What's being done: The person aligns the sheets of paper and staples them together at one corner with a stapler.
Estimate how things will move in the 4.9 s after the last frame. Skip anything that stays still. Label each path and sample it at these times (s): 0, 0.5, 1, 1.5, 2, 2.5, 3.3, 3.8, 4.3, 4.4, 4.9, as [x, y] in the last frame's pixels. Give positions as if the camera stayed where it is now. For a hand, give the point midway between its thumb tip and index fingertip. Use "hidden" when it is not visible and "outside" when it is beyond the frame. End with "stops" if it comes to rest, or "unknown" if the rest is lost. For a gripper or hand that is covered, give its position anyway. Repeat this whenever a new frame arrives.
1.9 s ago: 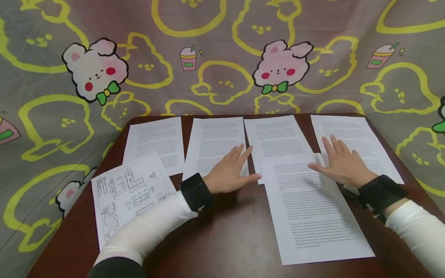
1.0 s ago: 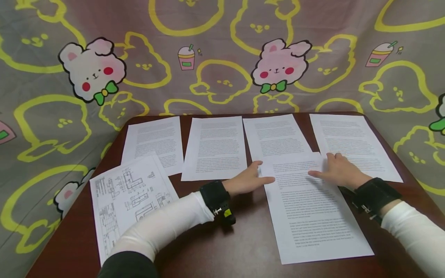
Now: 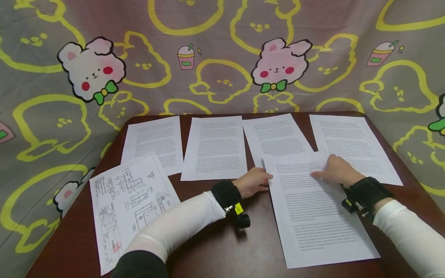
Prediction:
printed text sheet: [316, 205] [318, 204] [313, 198] [298, 193] [275, 188] [259, 184] [256, 187] stops
left hand: [263, 174] [262, 179] [258, 174] [249, 167] [231, 162] [218, 160] [214, 166] [213, 168] stops
right hand: [308, 169] [307, 169] [311, 158] [306, 156] [289, 153] [274, 151] [268, 157] stops

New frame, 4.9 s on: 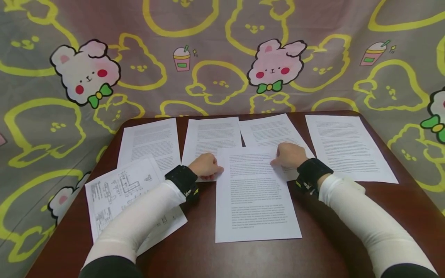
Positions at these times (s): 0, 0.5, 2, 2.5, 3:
left hand: [211, 170] [204, 170] [133, 183] [97, 184] [86, 187]
right hand: [264, 160] [254, 160] [211, 166] [191, 170] [175, 182]

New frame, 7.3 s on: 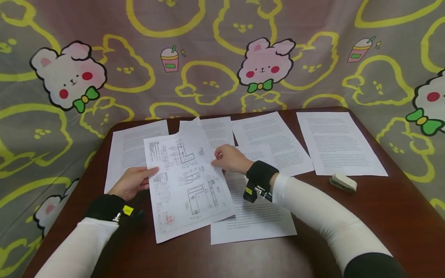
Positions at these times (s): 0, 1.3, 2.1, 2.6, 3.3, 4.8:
technical drawing sheet: [188, 181] [246, 189] [248, 194] stops
left hand: [152, 166] [203, 174] [206, 181] [205, 182] [204, 183] [226, 155]
right hand: [206, 162] [260, 176] [265, 183] [264, 183] [265, 185] [303, 145]

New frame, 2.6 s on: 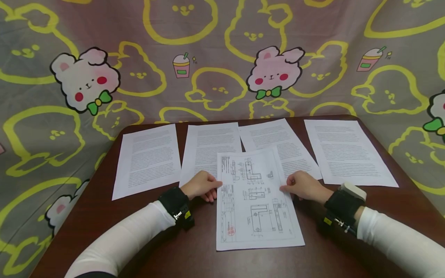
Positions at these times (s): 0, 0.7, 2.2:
left hand: [213, 186] [212, 187] [234, 160]
right hand: [272, 188] [273, 191] [312, 152]

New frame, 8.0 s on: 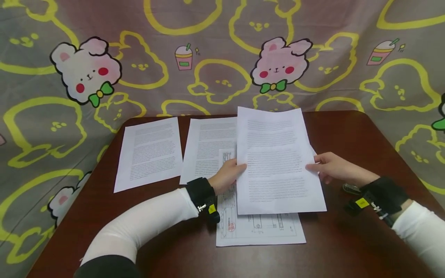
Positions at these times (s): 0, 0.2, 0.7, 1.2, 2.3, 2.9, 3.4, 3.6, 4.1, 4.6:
printed text sheet: [276, 160] [267, 166] [255, 186] [257, 191] stops
left hand: [238, 162] [229, 170] [218, 188] [217, 196] [213, 199] [212, 199] [208, 197] [206, 194] [193, 178] [167, 160]
right hand: [291, 168] [283, 175] [271, 192] [272, 195] [276, 199] [276, 198] [264, 184] [259, 181] [238, 164] [221, 153]

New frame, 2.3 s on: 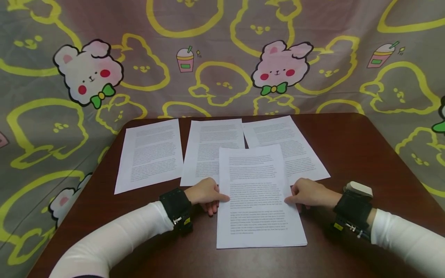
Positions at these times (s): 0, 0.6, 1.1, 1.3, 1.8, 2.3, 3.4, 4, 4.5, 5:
left hand: [214, 201] [213, 200] [209, 198] [206, 195] [194, 180] [168, 162] [116, 155] [122, 159] [119, 160] [124, 164]
right hand: [277, 201] [277, 200] [265, 186] [259, 182] [239, 166] [221, 155] [196, 155] [187, 159] [180, 158] [176, 153]

